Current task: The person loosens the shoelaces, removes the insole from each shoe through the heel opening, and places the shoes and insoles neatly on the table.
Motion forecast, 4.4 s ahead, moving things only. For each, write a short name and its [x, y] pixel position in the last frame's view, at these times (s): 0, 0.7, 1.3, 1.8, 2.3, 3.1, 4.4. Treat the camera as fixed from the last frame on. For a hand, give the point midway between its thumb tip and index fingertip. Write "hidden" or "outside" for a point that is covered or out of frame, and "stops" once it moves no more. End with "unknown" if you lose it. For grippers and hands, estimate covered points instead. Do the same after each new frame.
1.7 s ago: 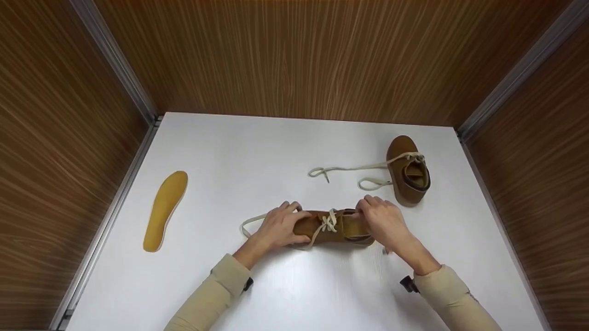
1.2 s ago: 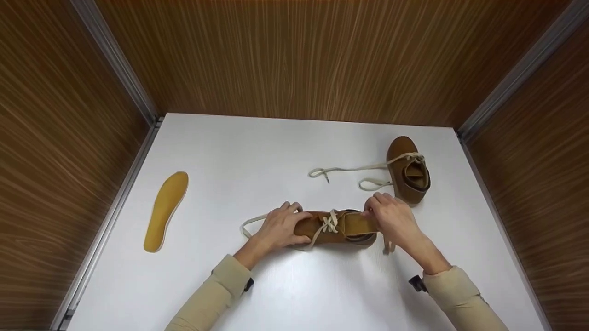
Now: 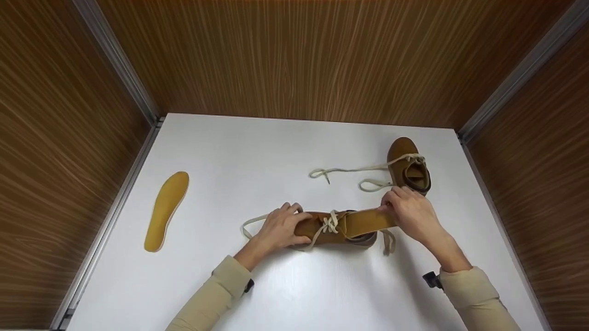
yellow insole: [364, 222] [372, 220] [378, 218] [386, 215] [395, 208] [377, 193] [342, 189]
left hand: [317, 226] [317, 226] [318, 226] [317, 226] [317, 226] [318, 221] [323, 191]
right hand: [388, 203] [400, 200] [407, 197] [419, 193] [435, 190] [418, 187] [384, 197]

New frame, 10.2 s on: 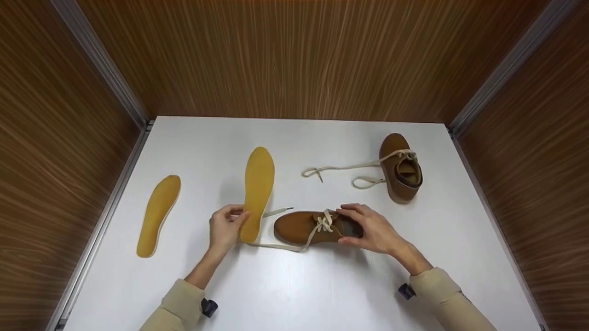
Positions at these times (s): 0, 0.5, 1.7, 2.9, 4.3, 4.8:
yellow insole: [257, 193] [234, 201] [202, 215] stops
brown lace-up shoe: [322, 227] [322, 227] [322, 227] [324, 228] [326, 226] [336, 215]
left hand: [253, 207] [229, 214] [197, 224] [207, 224] [213, 228] [214, 229]
right hand: [343, 222] [343, 224] [343, 226] [364, 242] [364, 235] [372, 227]

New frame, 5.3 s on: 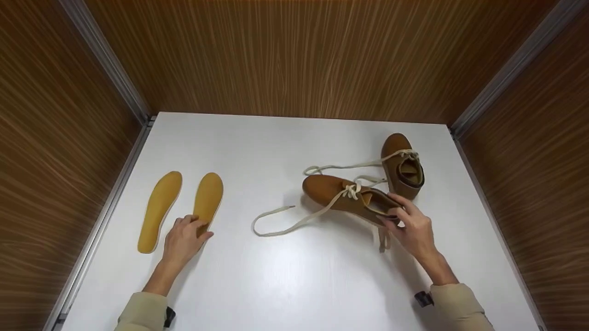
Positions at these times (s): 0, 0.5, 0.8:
brown lace-up shoe: [353, 200] [374, 183] [391, 174]
right hand: [391, 213] [413, 202] [426, 196]

